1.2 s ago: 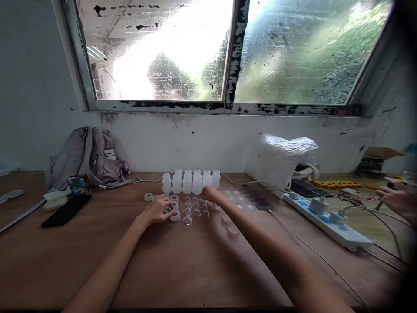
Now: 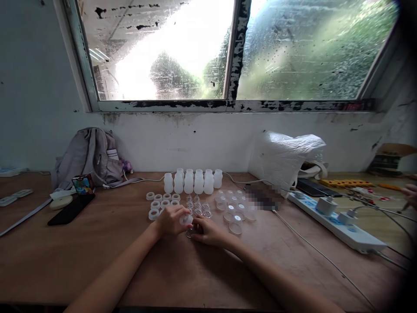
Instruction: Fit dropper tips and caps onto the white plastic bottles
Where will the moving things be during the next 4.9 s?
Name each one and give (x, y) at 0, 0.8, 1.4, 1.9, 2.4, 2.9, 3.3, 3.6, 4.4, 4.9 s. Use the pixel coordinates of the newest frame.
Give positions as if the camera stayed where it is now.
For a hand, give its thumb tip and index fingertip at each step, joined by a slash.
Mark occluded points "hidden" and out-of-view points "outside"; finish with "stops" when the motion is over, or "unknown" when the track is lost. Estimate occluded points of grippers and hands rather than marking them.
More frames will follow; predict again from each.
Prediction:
white plastic screw ring: (187, 220) (190, 227) (195, 213) (196, 214) stops
left hand: (191, 227)/(190, 216) (192, 224)/(191, 225) (194, 216)/(194, 210) (193, 219)/(195, 211) (193, 219)/(196, 212) (194, 214)/(196, 213) (195, 213)/(196, 214) (195, 213)/(195, 216) (196, 216)/(195, 217) (194, 217)/(194, 215)
right hand: (192, 237)/(190, 229) (200, 227)/(192, 225) (196, 216)/(200, 221) (199, 219)/(196, 210) (199, 220)/(196, 211) (197, 215)/(196, 213) (199, 214)/(195, 213) (199, 214)/(196, 215) (199, 217)/(198, 216) (200, 220)/(197, 214)

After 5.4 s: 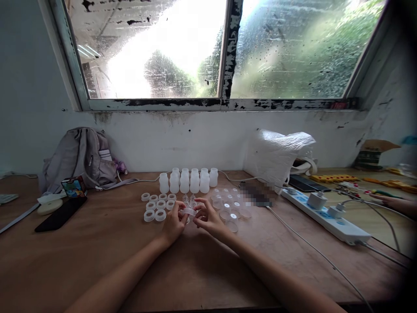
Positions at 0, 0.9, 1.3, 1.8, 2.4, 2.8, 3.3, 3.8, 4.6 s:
white plastic bottle: (164, 183) (164, 183) (164, 183) (164, 182) (162, 176) (188, 212) (187, 214) stops
white plastic screw ring: (190, 211) (188, 217) (201, 200) (199, 196) (199, 197) (199, 205) (199, 208) (198, 209) (196, 211)
clear silicone tip: (190, 215) (193, 214) (207, 199) (204, 199) (204, 199) (203, 204) (203, 205) (202, 206) (201, 210)
left hand: (186, 215)/(185, 209) (192, 221)/(193, 209) (169, 191)/(167, 185) (168, 185)/(158, 175) (167, 179)/(160, 172) (190, 221)/(187, 203) (189, 221)/(188, 206) stops
right hand: (194, 219)/(195, 202) (197, 207)/(200, 214) (209, 195)/(209, 200) (206, 198)/(208, 198) (207, 198)/(207, 199) (205, 201)/(205, 202) (204, 203)/(205, 206) (203, 201)/(211, 211) (201, 206)/(208, 214)

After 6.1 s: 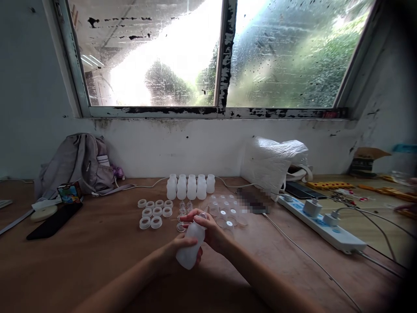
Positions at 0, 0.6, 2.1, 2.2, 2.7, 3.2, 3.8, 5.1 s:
white plastic bottle: (190, 248) (190, 249) (183, 223) (181, 220) (181, 222) (187, 235) (191, 228) (163, 187)
white plastic screw ring: (199, 224) (196, 225) (193, 218) (191, 214) (193, 217) (199, 232) (200, 217) (163, 178)
clear silicone tip: (202, 217) (199, 218) (198, 215) (197, 212) (198, 215) hidden hidden (163, 174)
clear plastic dome cap: (228, 233) (228, 233) (211, 203) (210, 201) (198, 215) (203, 231) (204, 214) (163, 175)
left hand: (196, 235)/(202, 243) (198, 254)/(200, 247) (189, 230)/(183, 213) (187, 227)/(181, 212) (187, 229)/(183, 212) (188, 243)/(192, 223) (195, 239)/(195, 214) (167, 192)/(162, 183)
right hand: (194, 217)/(190, 216) (190, 222)/(190, 223) (216, 203)/(213, 201) (215, 197)/(211, 196) (202, 210)/(198, 211) (203, 217)/(204, 228) (203, 208)/(202, 215) (192, 223)/(190, 227)

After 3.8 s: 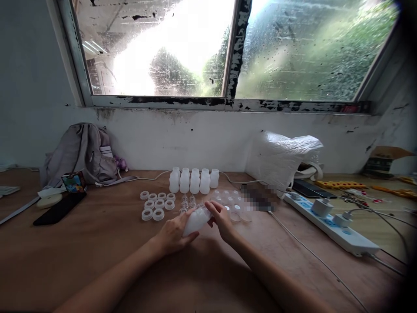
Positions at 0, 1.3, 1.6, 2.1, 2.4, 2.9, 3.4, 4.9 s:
white plastic bottle: (194, 223) (165, 180) stops
white plastic screw ring: (205, 213) (165, 171) stops
white plastic screw ring: (158, 215) (158, 215) (158, 215) (177, 213) (181, 221) (182, 223) (185, 219) (183, 217)
clear plastic dome cap: (208, 210) (165, 168) stops
left hand: (197, 234)/(198, 209) (170, 185)/(165, 176) (165, 201)/(161, 203) (182, 214)/(181, 211) (184, 226)/(186, 216) (186, 229)/(186, 218) (181, 212)/(183, 213) (183, 217)/(183, 219)
right hand: (207, 203)/(205, 210) (195, 217)/(193, 222) (193, 223)/(191, 220) (186, 229)/(187, 225) (196, 224)/(190, 220) (194, 224)/(187, 219) (188, 220)/(186, 219) (186, 218)/(185, 221)

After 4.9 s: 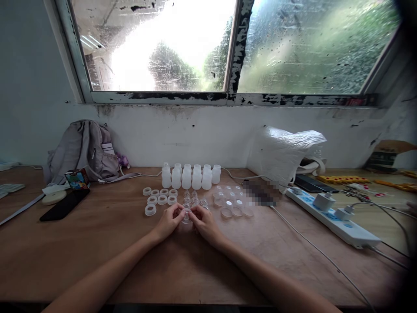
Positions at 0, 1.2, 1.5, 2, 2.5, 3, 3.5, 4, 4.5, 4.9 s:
white plastic screw ring: (186, 211) (187, 213) (187, 213) (187, 214) (187, 214) (187, 215) (185, 213) (182, 214) (194, 216) (194, 220)
clear silicone tip: (186, 210) (187, 212) (187, 212) (187, 213) (187, 214) (187, 215) (186, 213) (187, 214) (198, 211) (199, 216)
left hand: (187, 211)/(186, 213) (185, 216)/(186, 210) (185, 217)/(186, 211) (184, 217)/(186, 212) (185, 218)/(186, 213) (186, 217)/(185, 215) (182, 210)/(185, 210) (189, 219)/(187, 210) (177, 180)/(177, 173) (178, 172)/(178, 172)
right hand: (190, 212)/(189, 215) (192, 218)/(187, 210) (192, 218)/(187, 211) (192, 219)/(187, 211) (190, 217)/(187, 212) (190, 217)/(187, 216) (191, 211)/(188, 205) (190, 214)/(192, 215) (200, 204)/(205, 215) (198, 206)/(204, 218)

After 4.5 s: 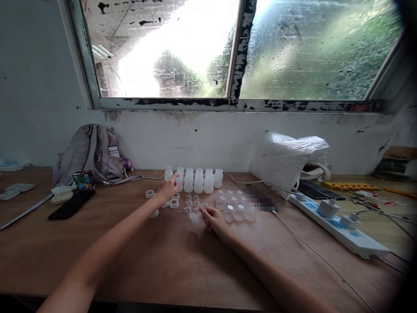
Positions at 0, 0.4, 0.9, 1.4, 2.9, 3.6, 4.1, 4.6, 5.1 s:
white plastic bottle: (179, 183) (179, 181) (183, 214) (191, 216) (186, 218) (186, 217) (187, 220) (191, 221) (198, 236)
white plastic screw ring: (195, 219) (195, 224) (197, 211) (203, 206) (199, 213) (198, 213) (198, 213) (202, 212) (206, 217)
clear silicone tip: (199, 215) (200, 219) (202, 211) (209, 205) (204, 211) (203, 211) (203, 209) (207, 208) (211, 210)
left hand: (179, 183)/(179, 177) (180, 175)/(180, 175) (181, 201)/(182, 200) (196, 225)/(191, 201) (186, 225)/(191, 208) (186, 225)/(190, 207) (194, 227)/(193, 215) (199, 229)/(198, 215) (205, 241)/(206, 235)
right hand: (201, 208)/(206, 218) (199, 210)/(205, 222) (205, 206)/(206, 212) (212, 199)/(213, 204) (205, 206)/(209, 211) (205, 208)/(210, 216) (204, 207)/(201, 206) (201, 211)/(197, 208) (202, 211)/(202, 213)

